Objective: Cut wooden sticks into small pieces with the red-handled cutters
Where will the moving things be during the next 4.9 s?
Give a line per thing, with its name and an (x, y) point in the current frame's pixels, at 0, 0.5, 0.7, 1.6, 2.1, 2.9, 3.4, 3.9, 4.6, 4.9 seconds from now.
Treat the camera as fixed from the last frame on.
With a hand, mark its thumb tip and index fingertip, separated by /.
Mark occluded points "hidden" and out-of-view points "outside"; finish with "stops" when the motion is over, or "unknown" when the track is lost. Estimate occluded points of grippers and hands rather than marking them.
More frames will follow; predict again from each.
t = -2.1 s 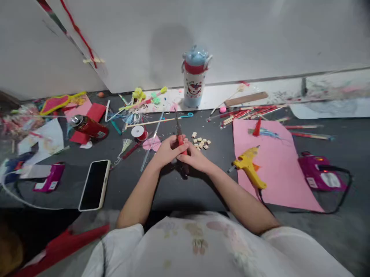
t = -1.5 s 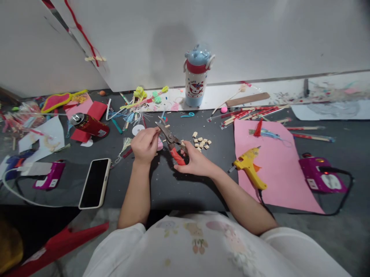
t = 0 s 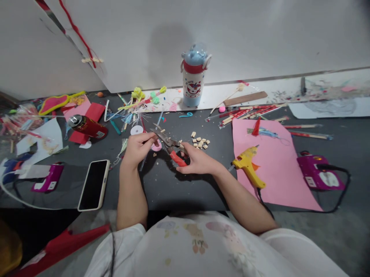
red-handled cutters: (174, 151) (180, 143) (180, 142) (180, 143) (175, 147) (175, 149) (174, 148) (178, 142) stops
left hand: (157, 138)/(159, 145) (175, 141)/(174, 137) (185, 150)/(184, 143) (170, 137)/(170, 131) (153, 136)/(156, 130) (153, 138)/(156, 133) (155, 136)/(158, 132) (183, 148)/(182, 141) (184, 152)/(183, 141) (179, 145)/(179, 137)
right hand: (178, 169)/(179, 153) (175, 156)/(180, 150) (175, 157)/(178, 148) (175, 157)/(179, 147) (176, 169)/(177, 152) (177, 170)/(177, 151) (174, 167)/(177, 156) unknown

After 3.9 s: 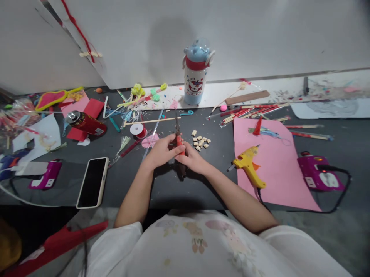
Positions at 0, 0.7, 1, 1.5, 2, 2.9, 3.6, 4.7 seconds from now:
red-handled cutters: (179, 140) (178, 141) (179, 140) (175, 145) (175, 147) (174, 147) (183, 138) (178, 141)
left hand: (184, 147)/(183, 140) (185, 150)/(184, 140) (180, 143)/(179, 136) (157, 133)/(158, 127) (156, 135)/(159, 129) (159, 134)/(161, 131) (181, 143)/(178, 133) (193, 153)/(186, 140)

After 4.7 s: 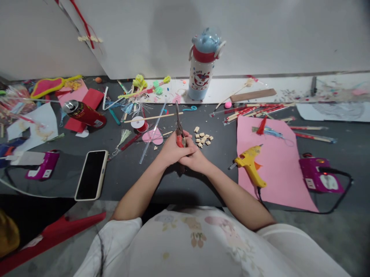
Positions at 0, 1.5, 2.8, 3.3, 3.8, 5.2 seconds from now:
left hand: (196, 149)/(189, 136) (162, 125)/(162, 118) (157, 128)/(160, 123) (156, 126)/(158, 124) (163, 126)/(163, 121) (196, 148)/(188, 138)

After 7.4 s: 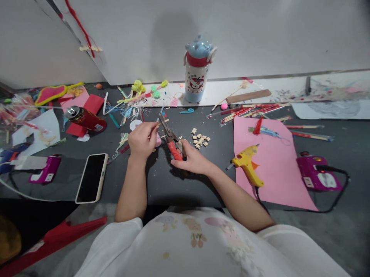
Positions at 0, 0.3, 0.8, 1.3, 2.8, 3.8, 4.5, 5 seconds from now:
left hand: (157, 129)/(158, 125) (156, 129)/(159, 126) (155, 131)/(158, 128) (156, 131)/(158, 129) (186, 152)/(182, 139) (163, 133)/(163, 132) (156, 131)/(158, 128) (155, 132)/(158, 129)
right hand: (171, 163)/(178, 151) (171, 163)/(177, 150) (171, 167)/(175, 150) (170, 166)/(177, 154) (170, 159)/(171, 146) (171, 157)/(177, 145) (172, 167)/(175, 148) (172, 167)/(175, 148)

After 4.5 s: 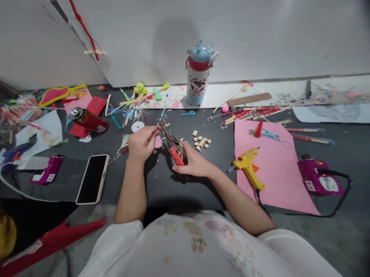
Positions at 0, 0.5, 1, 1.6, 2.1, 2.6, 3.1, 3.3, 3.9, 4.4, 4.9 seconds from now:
red-handled cutters: (174, 147) (173, 147) (176, 144) (179, 139) (179, 138) (183, 140) (174, 145) (174, 145) (174, 148) (172, 148) (179, 143)
left hand: (157, 133)/(159, 130) (156, 134)/(160, 131) (168, 136)/(166, 136) (190, 150)/(186, 138) (189, 149)/(185, 138) (171, 136)/(169, 128) (161, 132)/(163, 126) (160, 131)/(162, 127) (156, 135)/(161, 130) (157, 134)/(160, 133) (166, 136)/(171, 128)

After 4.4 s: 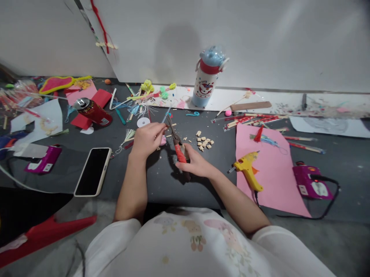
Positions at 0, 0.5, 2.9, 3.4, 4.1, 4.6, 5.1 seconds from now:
red-handled cutters: (178, 145) (185, 140) (190, 138) (190, 137) (187, 139) stops
left hand: (165, 130)/(167, 130) (174, 133)/(179, 125) (195, 148)/(192, 144) (196, 147)/(192, 145) (197, 153)/(191, 142) stops
right hand: (176, 165)/(179, 152) (178, 154)/(180, 147) (181, 152)/(180, 147) unknown

